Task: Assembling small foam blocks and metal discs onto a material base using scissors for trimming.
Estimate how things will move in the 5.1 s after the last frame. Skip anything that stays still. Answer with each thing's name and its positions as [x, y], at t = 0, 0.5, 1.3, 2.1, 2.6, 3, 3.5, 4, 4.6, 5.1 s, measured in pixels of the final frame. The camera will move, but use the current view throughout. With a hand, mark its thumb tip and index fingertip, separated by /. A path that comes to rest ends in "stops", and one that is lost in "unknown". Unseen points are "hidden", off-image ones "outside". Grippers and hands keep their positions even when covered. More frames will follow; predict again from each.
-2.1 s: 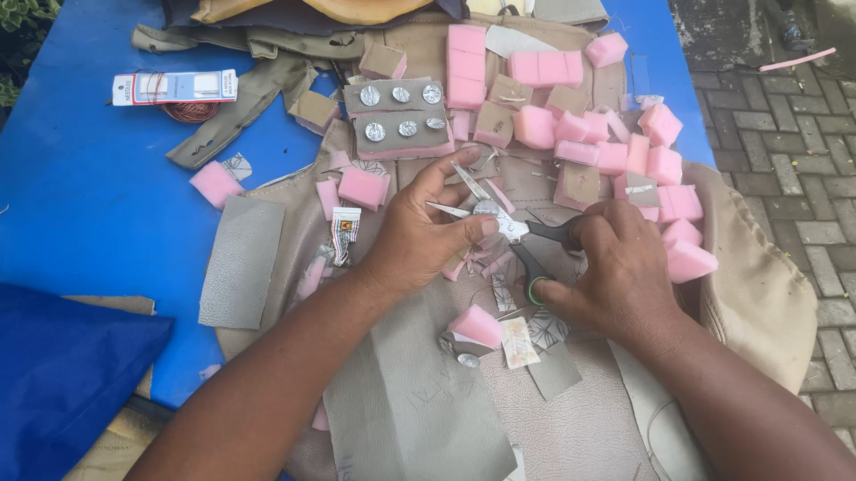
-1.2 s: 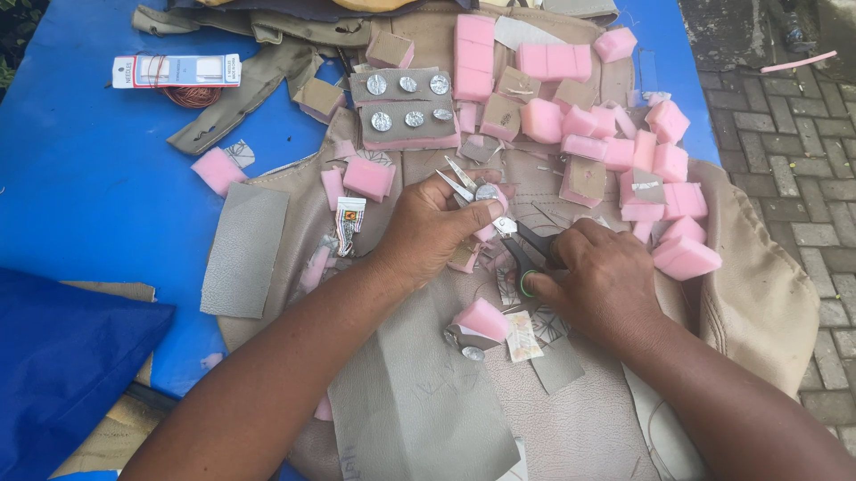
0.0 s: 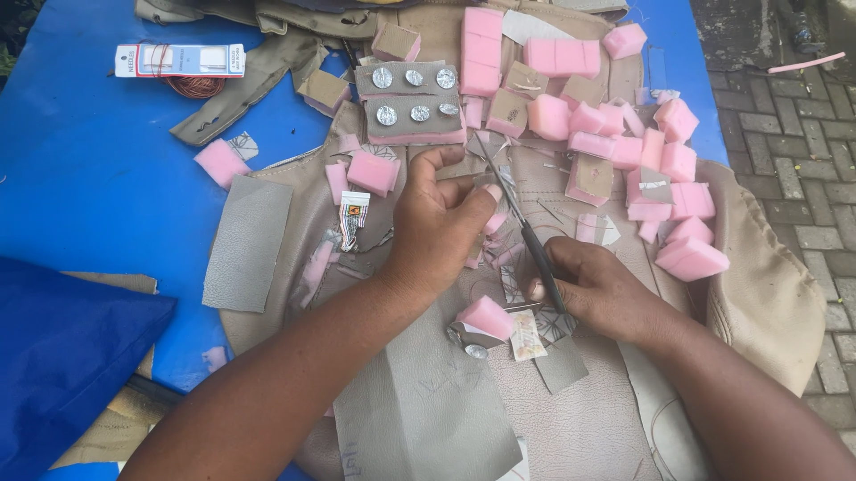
black-handled scissors: [523, 223] [526, 226] [522, 228] [526, 227] [553, 213] [573, 199] [614, 204] [629, 205] [536, 223] [553, 250]
pink foam block with grey leather facing: [491, 214] [484, 211] [490, 213] [491, 213] [496, 212] [525, 239] [537, 237] [536, 254] [429, 170] [420, 174]
left hand: [491, 197]/[465, 149] [490, 199]/[486, 206] [497, 208]/[492, 213] [500, 210]/[501, 212] [481, 205]/[486, 193] [526, 230]/[522, 223] [529, 255]/[520, 262] [532, 274]/[529, 240] [412, 155]/[417, 109] [519, 248]/[551, 213]
right hand: [523, 276]/[535, 283] [537, 286]/[533, 288] [526, 298]/[535, 308] [537, 303]/[541, 314] [568, 278]/[551, 295] [553, 270]/[537, 261] [550, 251]/[568, 236] [548, 258]/[570, 236] [528, 284]/[527, 267] [609, 334]/[556, 349]

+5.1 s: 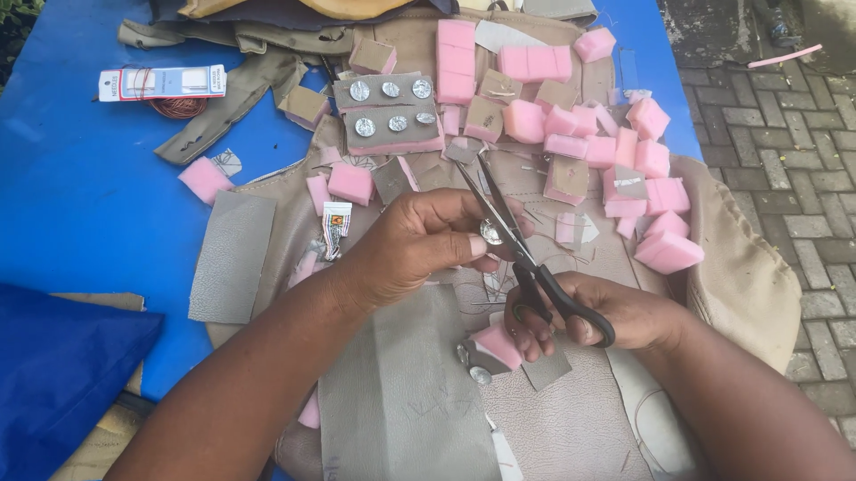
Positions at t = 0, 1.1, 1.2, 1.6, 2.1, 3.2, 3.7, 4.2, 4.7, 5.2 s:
black-handled scissors: [519, 249] [562, 203] [561, 204] [553, 203] stops
silver patterned disc button: [491, 231] [501, 233] [501, 234] [519, 259] [530, 276] [500, 235] [512, 261] [460, 224] [504, 245] [503, 230]
long sewing needle: [516, 298] [516, 298] [516, 298] [516, 298] [516, 298] [516, 298] [525, 277] [551, 252] [537, 242] [533, 241]
thin brown thread: hidden [541, 263] [540, 263] [553, 243] [536, 243] [529, 247] hidden hidden hidden hidden
left hand: [490, 248]/[519, 214] [504, 249]/[513, 223] [504, 249]/[514, 223] [514, 268]/[529, 245] [524, 288]/[538, 260] [498, 237]/[503, 223] [510, 261]/[520, 244] [451, 233]/[481, 212] [494, 253]/[512, 230] [498, 239]/[508, 215]
right hand: [576, 327]/[532, 345] [605, 231]/[595, 222] [605, 237]/[604, 217] [558, 242]/[560, 230] [547, 271]/[544, 270] [542, 266]/[545, 265] [539, 282]/[528, 271] [564, 243]/[548, 242] [561, 245]/[543, 239] [550, 247]/[537, 241]

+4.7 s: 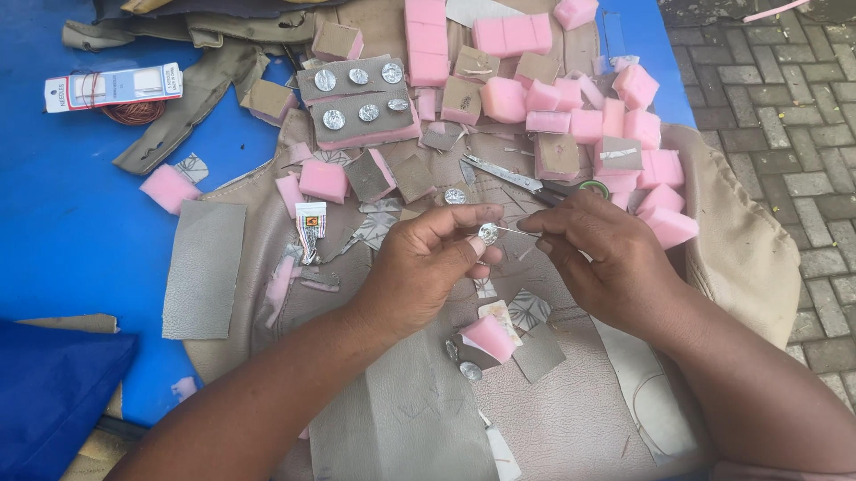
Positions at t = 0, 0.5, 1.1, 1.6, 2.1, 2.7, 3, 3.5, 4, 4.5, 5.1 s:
pink foam block with grey leather facing: [486, 341] [486, 341] [486, 341] [486, 341] [487, 339] [495, 309] [469, 220] [468, 222] [457, 209] [451, 209] [449, 209]
silver patterned disc button: [488, 234] [485, 219] [506, 246] [500, 255] [516, 249] [524, 243] [532, 230] [520, 230] [514, 240] [509, 251] [507, 251]
silver patterned disc button: [471, 371] [471, 371] [471, 371] [471, 371] [471, 371] [474, 293] [476, 255] [488, 251] [482, 237] hidden hidden
long sewing needle: [518, 232] [512, 232] [513, 265] [507, 265] hidden hidden hidden [499, 206] [494, 219] [488, 225] [487, 225]
left hand: [478, 244]/[496, 217] [480, 229]/[491, 202] [499, 250]/[509, 228] [491, 246]/[499, 217] [469, 359]/[500, 287] [472, 320]/[491, 299] [463, 238]/[461, 206] [483, 238]/[483, 205] [461, 222]/[462, 179] [457, 219]/[447, 180] [454, 221]/[438, 206]
right hand: [547, 231]/[528, 226] [535, 234]/[522, 228] [523, 256]/[518, 244] [521, 252]/[506, 257] [521, 277]/[517, 264] [522, 264]/[510, 238] [529, 234]/[518, 219] [520, 245]/[507, 232] [519, 256]/[510, 245] [511, 259]/[504, 248] [506, 260]/[500, 249]

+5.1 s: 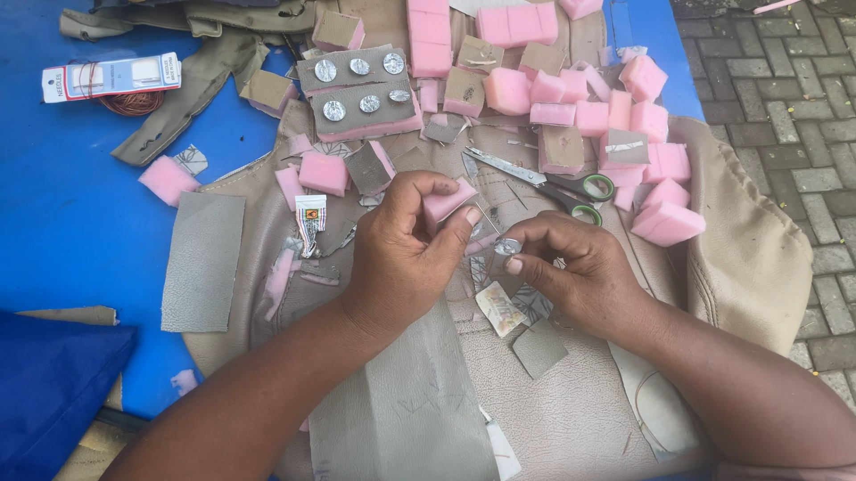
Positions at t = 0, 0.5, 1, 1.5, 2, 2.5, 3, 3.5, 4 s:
pink foam block with grey leather facing: [449, 203] [453, 205] [462, 207] [484, 208] [502, 218] [485, 216] [490, 218] [487, 224] hidden
silver patterned disc button: [508, 246] [506, 248] [507, 246] [511, 246] [515, 236] [508, 240] [512, 236] [504, 242] [527, 294]
long sewing needle: [488, 219] [489, 221] [492, 216] [493, 209] [494, 201] [495, 187] [486, 189] [494, 191] [548, 226]
left hand: [454, 215]/[439, 200] [461, 218]/[446, 205] [470, 211]/[468, 202] [475, 214]/[484, 218] [492, 226]/[503, 226] [486, 223]/[489, 208] [483, 219]/[493, 210] [485, 222]/[495, 217] [504, 267]/[515, 279]
right hand: [508, 255]/[502, 244] [507, 255]/[498, 244] [506, 254]/[501, 244] [510, 251]/[502, 240] [512, 247]/[504, 239] [502, 264]/[505, 240] [515, 251]/[524, 239] [501, 265]/[503, 247] [557, 199]/[552, 213]

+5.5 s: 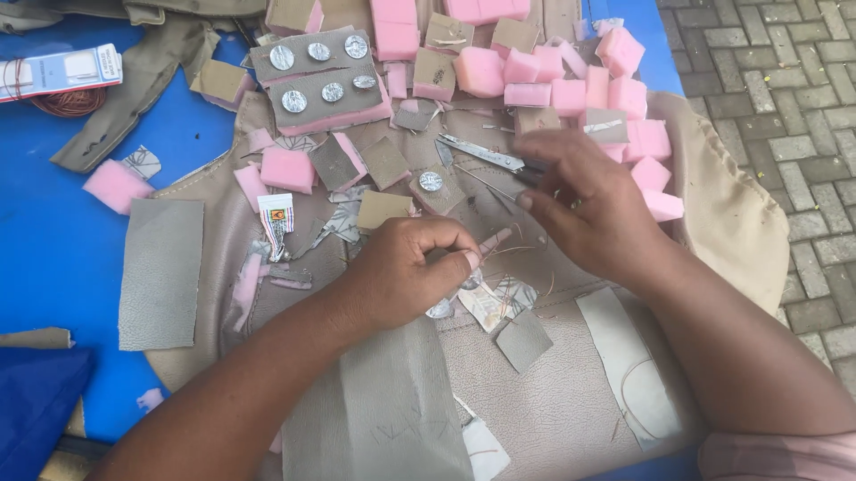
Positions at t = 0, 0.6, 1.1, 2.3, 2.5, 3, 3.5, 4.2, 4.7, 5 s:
silver patterned disc button: [471, 278] [471, 276] [463, 270] [460, 249] [461, 256] [459, 260] [459, 261] [461, 268] stops
silver patterned disc button: [439, 307] [437, 305] [432, 301] [441, 282] [438, 289] [426, 290] [424, 291] [429, 298] stops
thin brown thread: [522, 247] [501, 215] [528, 185] [476, 234] [477, 235] [517, 188] [501, 214] [475, 255] [500, 207] [520, 184]
left hand: [469, 251]/[477, 269] [465, 255]/[470, 268] [459, 248]/[462, 265] [449, 249]/[460, 232] [449, 252]/[459, 237] [443, 262]/[455, 251] [445, 262]/[457, 253] [449, 266]/[463, 253] stops
right hand: [527, 192]/[515, 148] [539, 167]/[535, 165] [591, 131]/[597, 136] [486, 223]/[484, 220] [493, 213]/[496, 211] [587, 132]/[593, 130] [519, 190]/[524, 169] [475, 248]/[473, 246] [544, 162]/[542, 163] [574, 137]/[573, 137]

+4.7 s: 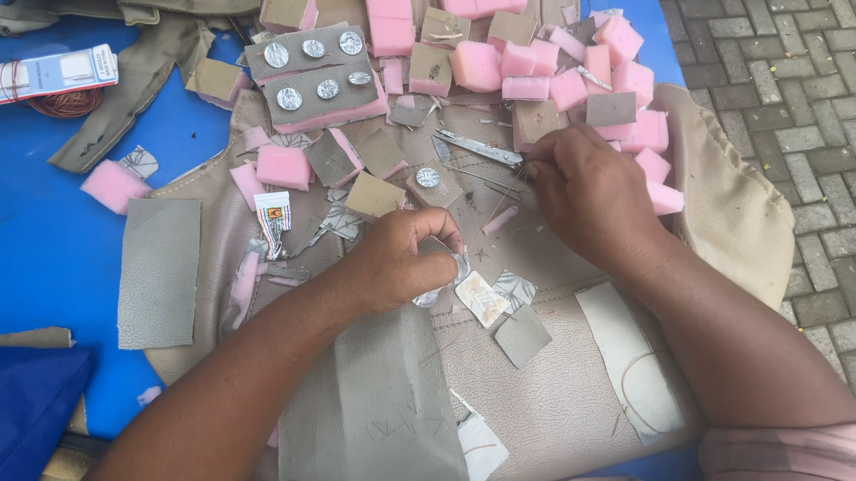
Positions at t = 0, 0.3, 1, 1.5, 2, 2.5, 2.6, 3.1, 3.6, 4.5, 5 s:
pink foam block with grey leather facing: [435, 249] [435, 249] [448, 247] [457, 267] [446, 245] [446, 239] [444, 242] [434, 249] hidden hidden hidden
silver patterned disc button: [425, 297] [426, 299] [441, 293] [440, 308] [444, 287] [454, 281] [454, 281] hidden hidden hidden hidden
thin brown thread: [499, 204] [519, 180] [476, 254] [484, 242] [480, 248] [476, 255] [475, 254] [471, 247] [476, 246] [482, 248] [485, 255]
left hand: [445, 263]/[460, 254] [447, 267]/[461, 256] [450, 265]/[473, 248] [458, 283]/[482, 269] [451, 260]/[471, 243] [456, 243]/[470, 235] [462, 236]/[471, 240] [460, 242]/[460, 254] [460, 237]/[467, 249] [463, 240]/[470, 252] [466, 242]/[471, 249]
right hand: [543, 158]/[541, 159] [573, 133]/[572, 132] [478, 250]/[478, 238] [499, 223]/[498, 223] [520, 207]/[519, 181] [477, 248]/[483, 247] [478, 249]/[482, 249] [479, 255]/[479, 262] [479, 242]/[481, 237] [493, 244]/[490, 237] [493, 253]/[488, 262]

